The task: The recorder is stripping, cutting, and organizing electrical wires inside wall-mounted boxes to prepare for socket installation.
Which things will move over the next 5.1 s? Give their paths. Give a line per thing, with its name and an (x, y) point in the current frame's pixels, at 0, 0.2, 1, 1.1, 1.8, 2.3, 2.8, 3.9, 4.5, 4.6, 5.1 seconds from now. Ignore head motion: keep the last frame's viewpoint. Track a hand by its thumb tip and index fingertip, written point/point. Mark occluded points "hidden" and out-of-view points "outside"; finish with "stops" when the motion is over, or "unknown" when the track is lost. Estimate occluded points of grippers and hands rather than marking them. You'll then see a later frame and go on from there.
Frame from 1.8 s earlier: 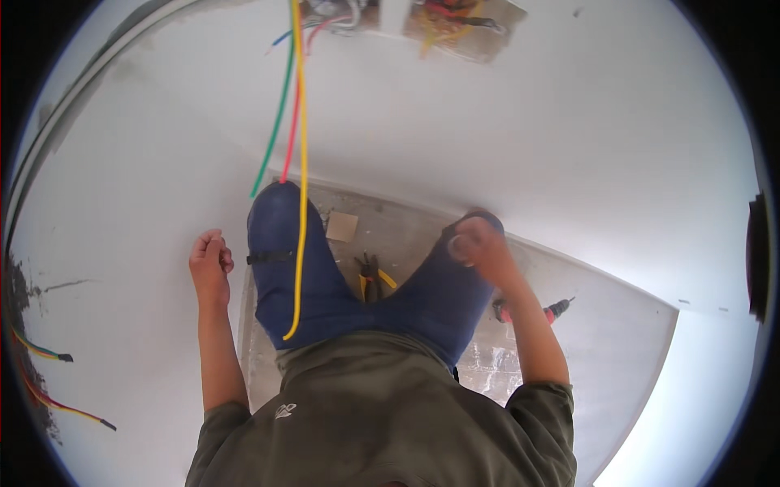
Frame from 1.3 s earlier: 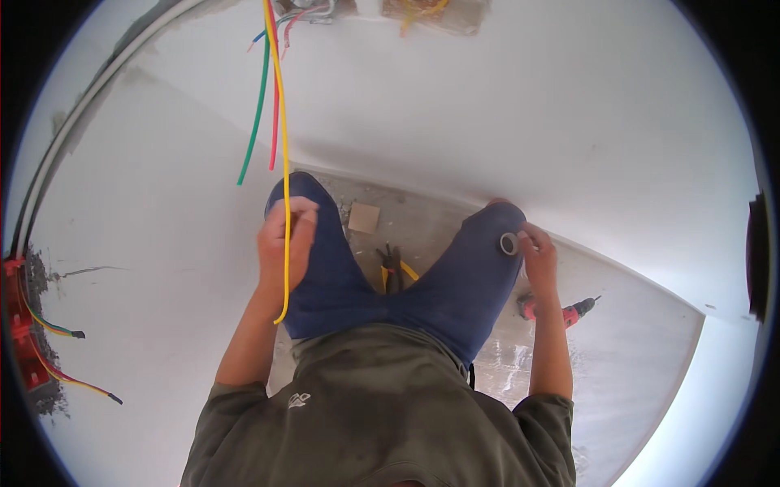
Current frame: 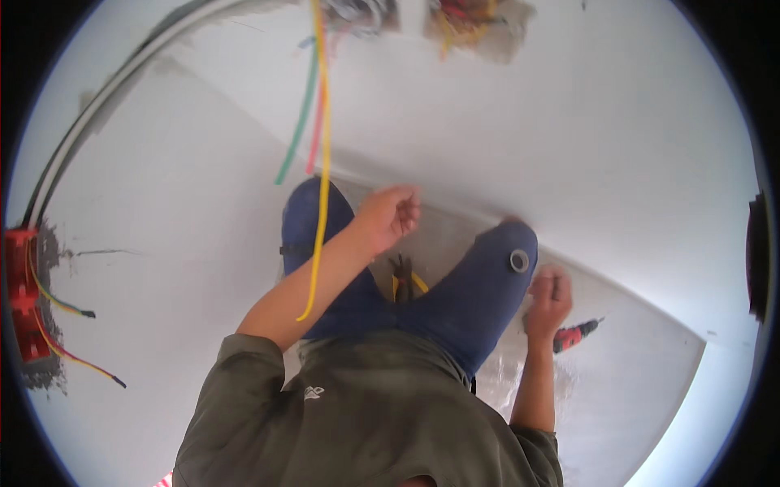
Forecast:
black and red pliers: hidden hidden hidden hidden hidden hidden (464, 300) (461, 148) (446, 168) (445, 173) (461, 149)
short yellow wires: (448, 38) (448, 38) (448, 38) (448, 38) (448, 38) (448, 38) (448, 38) (455, 52) (437, 59) (440, 58) (452, 60)
left hand: (411, 192)/(418, 194) (436, 212)/(442, 213) (434, 288)/(432, 276) (388, 269)/(390, 247) (424, 276)/(427, 275) (443, 281)/(460, 270) (409, 435)/(491, 347) (452, 47)/(408, 72) (453, 52)/(417, 69) (452, 50)/(419, 70) (461, 50)/(414, 61)
right hand: (547, 271)/(539, 271) (539, 315)/(530, 323) (488, 364)/(480, 362) (458, 335)/(450, 332) (488, 346)/(484, 343) (504, 294)/(519, 262) (443, 313)/(422, 290) (470, 172)/(417, 173) (439, 196)/(403, 222) (430, 207)/(398, 220) (456, 177)/(411, 195)

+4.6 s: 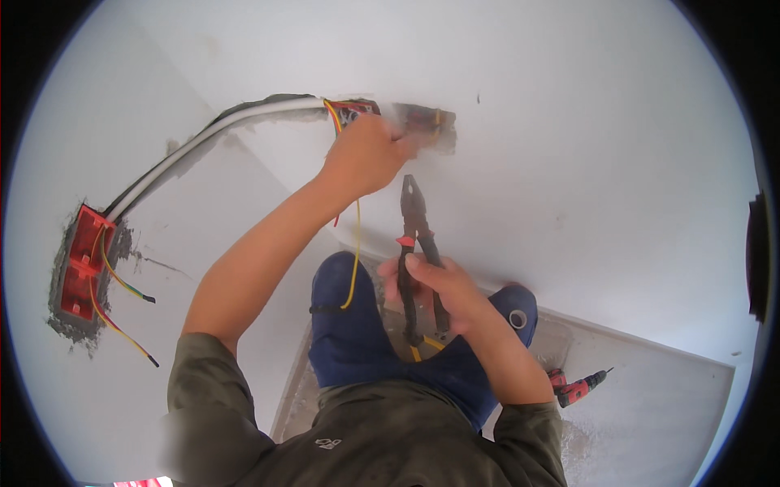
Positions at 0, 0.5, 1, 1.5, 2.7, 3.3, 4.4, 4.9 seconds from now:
black and red pliers: (417, 231) (424, 212) (422, 209) (422, 209) (435, 222) (437, 216) (440, 223) (408, 226)
short yellow wires: (411, 149) (417, 149) (415, 148) (415, 149) (428, 158) hidden (431, 161) hidden
left hand: (418, 141)/(401, 158) (424, 140)/(394, 152) (422, 142)/(392, 155) (418, 142)/(387, 158) (429, 149)/(404, 156) (436, 149)/(412, 155) stops
right hand: (405, 255)/(386, 267) (420, 232)/(392, 247) (419, 235)/(388, 250) (424, 232)/(379, 249) (424, 240)/(426, 235) (428, 243)/(413, 244) (429, 249)/(420, 251) (409, 253)/(369, 250)

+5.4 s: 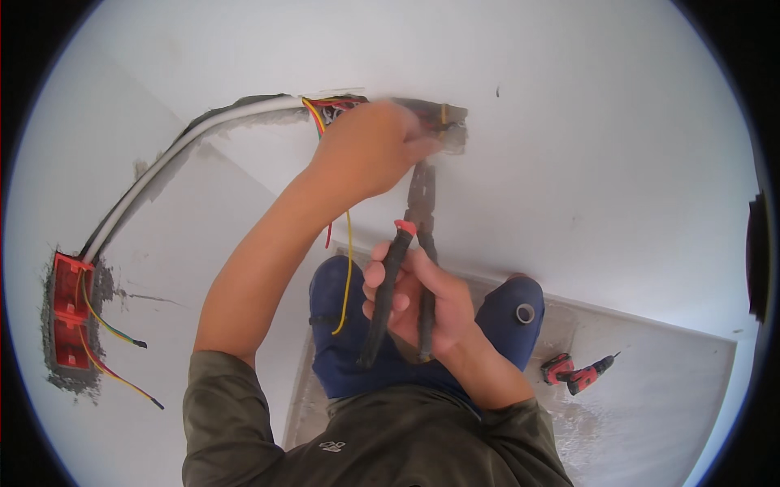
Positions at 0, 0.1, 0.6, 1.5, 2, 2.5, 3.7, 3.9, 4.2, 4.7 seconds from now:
black and red pliers: (418, 223) (419, 221) (422, 227) (438, 220) (443, 218) (440, 212) (436, 221) (436, 221) (442, 218) (434, 225)
short yellow wires: hidden hidden (424, 156) (423, 147) (424, 147) (427, 140) (424, 143) (423, 143) (422, 141) (432, 141)
left hand: (433, 145)/(401, 151) (432, 145)/(400, 152) (427, 143)/(397, 154) (389, 167)/(397, 167) (407, 148)/(416, 152) (416, 141)/(408, 151) (422, 137)/(413, 157) stops
right hand: (425, 250)/(374, 250) (425, 246)/(377, 249) (423, 243)/(396, 268) (442, 239)/(409, 247) (448, 235)/(419, 234) (442, 232)/(421, 230) (451, 241)/(412, 229) (453, 238)/(416, 234) (429, 249)/(417, 240) (450, 253)/(410, 230)

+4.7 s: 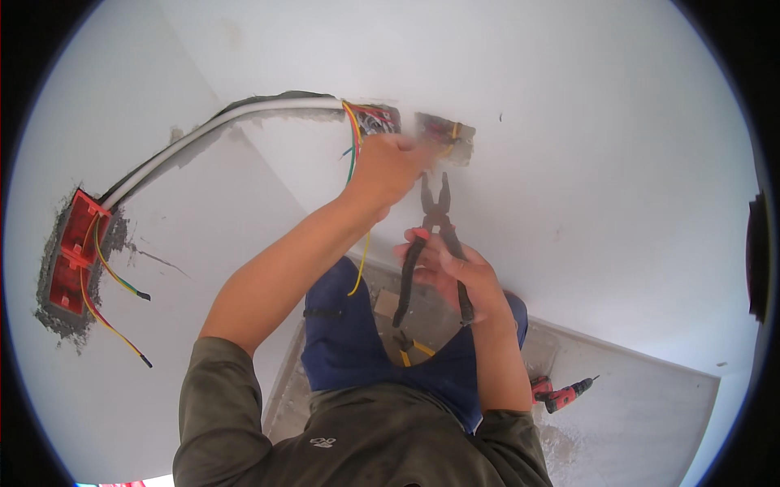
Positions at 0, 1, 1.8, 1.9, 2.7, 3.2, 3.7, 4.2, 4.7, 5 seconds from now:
black and red pliers: (436, 225) (449, 219) (442, 222) (441, 222) (439, 223) (440, 234) (439, 224) (430, 241) (439, 228) (433, 244)
right hand: (448, 249)/(414, 230) (449, 254)/(452, 225) (451, 242)/(419, 236) (437, 247)/(423, 240) (449, 244)/(415, 236) (438, 259)/(419, 242) (447, 246)/(416, 240) (431, 264)/(417, 249) (440, 250)/(438, 232) (434, 268)/(429, 244)

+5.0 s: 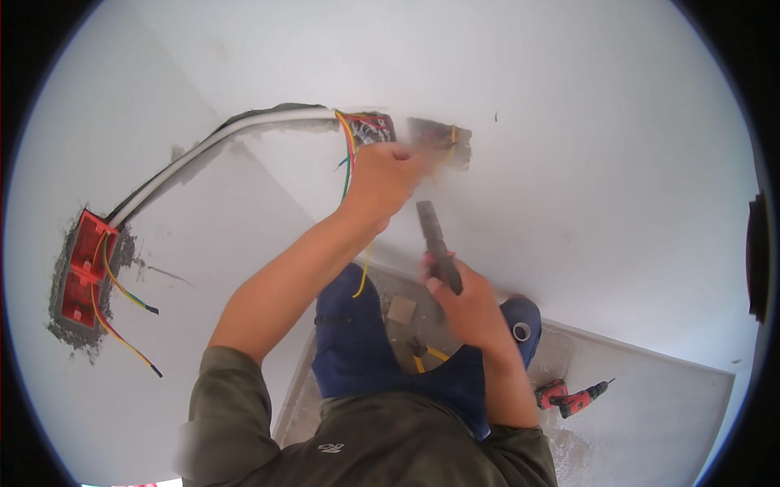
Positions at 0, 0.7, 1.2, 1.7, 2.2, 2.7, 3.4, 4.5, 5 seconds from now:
black and red pliers: (439, 251) (449, 230) (440, 237) (446, 240) (444, 235) (446, 239) (458, 207) (466, 212) (473, 214)
right hand: (439, 276)/(435, 251) (432, 267)/(428, 251) (444, 261)/(419, 247) (446, 265)/(454, 236) (433, 267)/(425, 249) (439, 267)/(431, 252) (461, 239)/(470, 214) (472, 251)/(483, 227) (483, 251)/(489, 230)

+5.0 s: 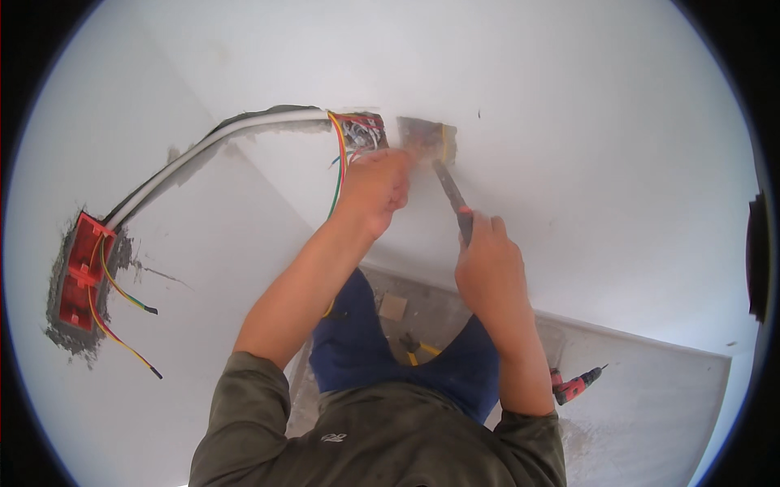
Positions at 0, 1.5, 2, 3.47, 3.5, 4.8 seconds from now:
black and red pliers: (459, 207) (479, 237) (471, 276) (442, 303) (442, 304) (432, 316)
short yellow wires: (429, 155) (415, 159) (416, 158) (421, 159) (421, 159) (366, 129)
left hand: (412, 154)/(397, 164) (416, 173)/(424, 194) (345, 140)/(347, 121) (348, 142)/(346, 134) (349, 141)/(347, 134) (350, 145)/(335, 144)
right hand: (471, 242)/(476, 222) (466, 256)/(456, 240) (461, 293)/(453, 276) (435, 312)/(428, 299) (434, 313)/(427, 300) (424, 327)/(419, 318)

